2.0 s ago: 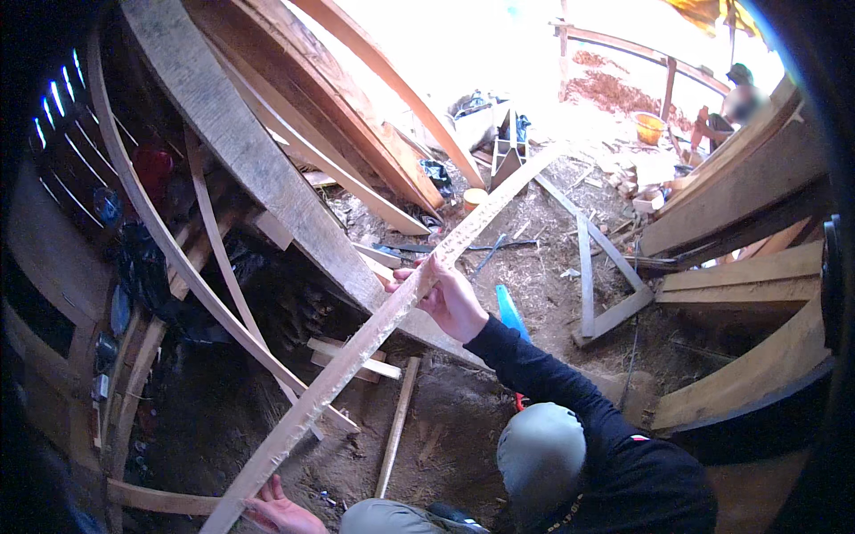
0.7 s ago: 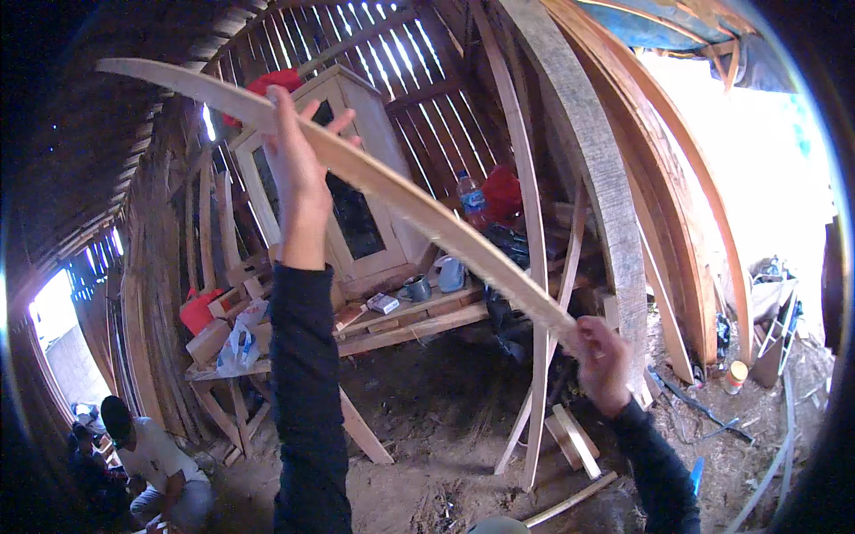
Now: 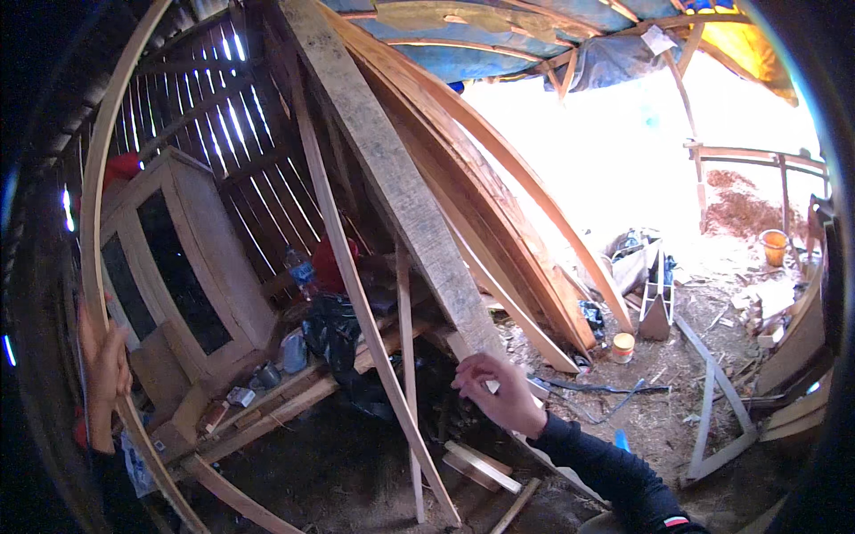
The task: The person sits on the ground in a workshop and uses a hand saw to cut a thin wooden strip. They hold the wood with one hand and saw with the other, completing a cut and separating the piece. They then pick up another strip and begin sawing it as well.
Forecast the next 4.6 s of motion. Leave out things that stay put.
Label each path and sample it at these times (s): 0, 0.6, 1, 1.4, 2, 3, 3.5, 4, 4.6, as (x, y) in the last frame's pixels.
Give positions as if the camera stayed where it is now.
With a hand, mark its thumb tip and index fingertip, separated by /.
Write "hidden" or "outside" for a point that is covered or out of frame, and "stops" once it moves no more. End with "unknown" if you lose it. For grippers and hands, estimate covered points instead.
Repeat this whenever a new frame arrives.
long thin wooden strip: (92, 260) (386, 474) (478, 525) outside outside (492, 511) stops
left hand: (119, 328)/(106, 296) (361, 525)/(356, 493) outside outside outside (508, 522)/(538, 525) (516, 532)/outside (515, 525)/(549, 527) outside
right hand: (464, 381)/(463, 371) (591, 390)/(592, 385) (606, 452)/(601, 460) (564, 504)/(564, 504) (537, 520)/(539, 519) (558, 502)/(525, 527) (548, 513)/(517, 531) outside (550, 531)/outside

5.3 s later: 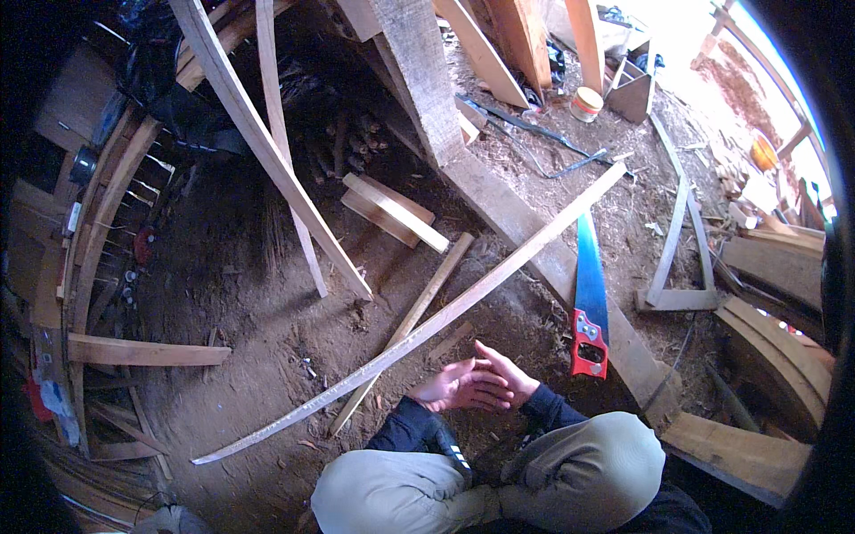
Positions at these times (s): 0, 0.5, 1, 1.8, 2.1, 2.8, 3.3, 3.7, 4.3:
long thin wooden strip: (414, 339) (414, 339) (414, 339) (438, 326) (405, 345) (397, 338) (420, 326) (424, 333) (441, 330)
left hand: (469, 361)/(502, 379) (443, 338)/(488, 345) (442, 339)/(473, 335) (416, 349)/(411, 321) (389, 372)/(386, 341) (437, 319)/(437, 284) (493, 280)/(479, 261) (495, 288)/(482, 276) (496, 286)/(488, 273)
right hand: (481, 341)/(451, 364) (486, 343)/(463, 367) (483, 351)/(459, 355) (570, 357)/(585, 357) (565, 358)/(580, 359) (555, 356)/(577, 361) (561, 350)/(572, 360) (552, 364)/(573, 360) (572, 352)/(584, 361)

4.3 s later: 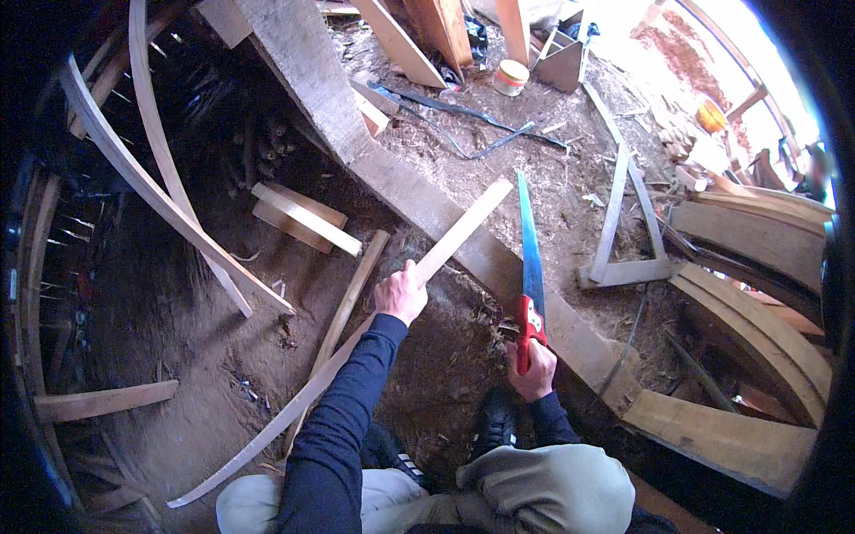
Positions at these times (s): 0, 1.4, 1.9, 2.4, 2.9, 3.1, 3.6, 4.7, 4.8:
long thin wooden strip: (341, 356) (311, 363) (334, 346) (333, 351) stops
hand saw with red handle: (533, 278) (553, 271) (523, 279) (475, 293) (460, 294) (462, 296) (456, 297) stops
left hand: (420, 282)/(409, 270) (386, 300)/(375, 284) (415, 279)/(396, 262) (418, 282)/(403, 268) (400, 288)/(394, 279) (400, 287)/(395, 278) (401, 295)/(384, 282) (392, 293)/(386, 294) (393, 293)/(386, 292)
right hand: (510, 345)/(524, 353) (563, 328)/(559, 342) (551, 355)/(552, 361) (502, 358)/(520, 361) (505, 358)/(519, 358) (503, 362)/(516, 359) (502, 362)/(510, 363) (494, 377)/(505, 362) (488, 380)/(499, 365)

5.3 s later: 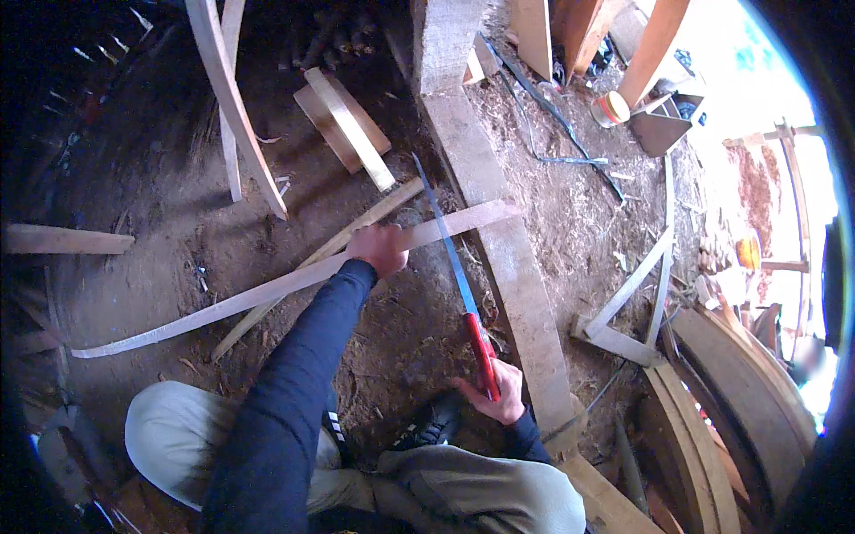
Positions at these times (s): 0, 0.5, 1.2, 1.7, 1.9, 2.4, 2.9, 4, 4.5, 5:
hand saw with red handle: (465, 291) (481, 295) (472, 286) (477, 288) (479, 292) (478, 287) stops
left hand: (400, 243)/(391, 243) (402, 245)/(393, 241) (399, 247)/(390, 242) (403, 247)/(394, 244) (400, 248)/(390, 243) (400, 248)/(390, 243) (399, 244)/(391, 241) (380, 246)/(372, 242) stops
right hand: (461, 379)/(482, 380) (486, 370)/(491, 376) (487, 369)/(493, 377) (485, 364)/(492, 374) (485, 369)/(493, 378) (485, 360)/(488, 363) (484, 359)/(489, 367) (487, 360)/(498, 371) (492, 356)/(498, 365) (488, 356)/(496, 364)

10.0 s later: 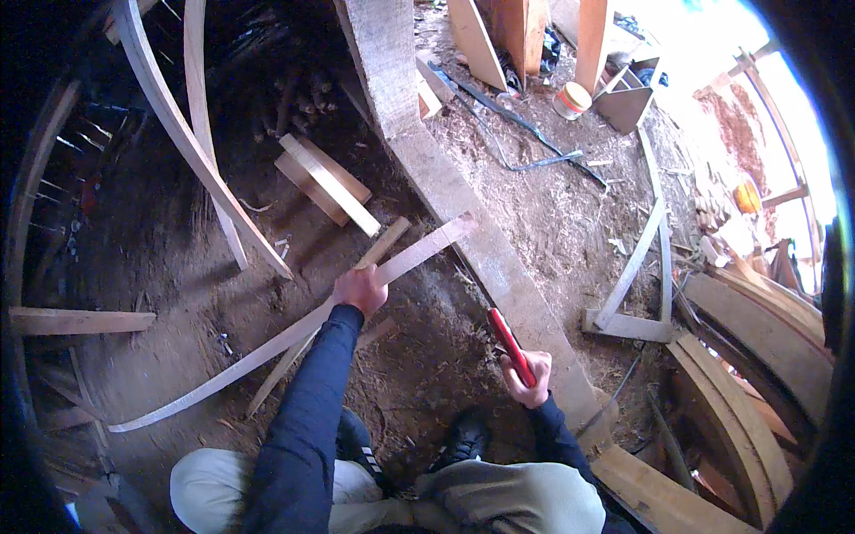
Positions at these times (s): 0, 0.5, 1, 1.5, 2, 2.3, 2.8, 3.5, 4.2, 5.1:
hand saw with red handle: (481, 291) (460, 270) (456, 264) (466, 279) (469, 281) (466, 281) (470, 288) (457, 274) (454, 269) (472, 291)
right hand: (506, 369)/(508, 365) (487, 343)/(488, 336) (486, 337)/(489, 333) (496, 346)/(500, 352) (499, 354)/(501, 351) (494, 352)/(506, 357) (499, 346)/(500, 351) (493, 338)/(497, 347) (494, 326)/(492, 331) (511, 349)/(508, 352)

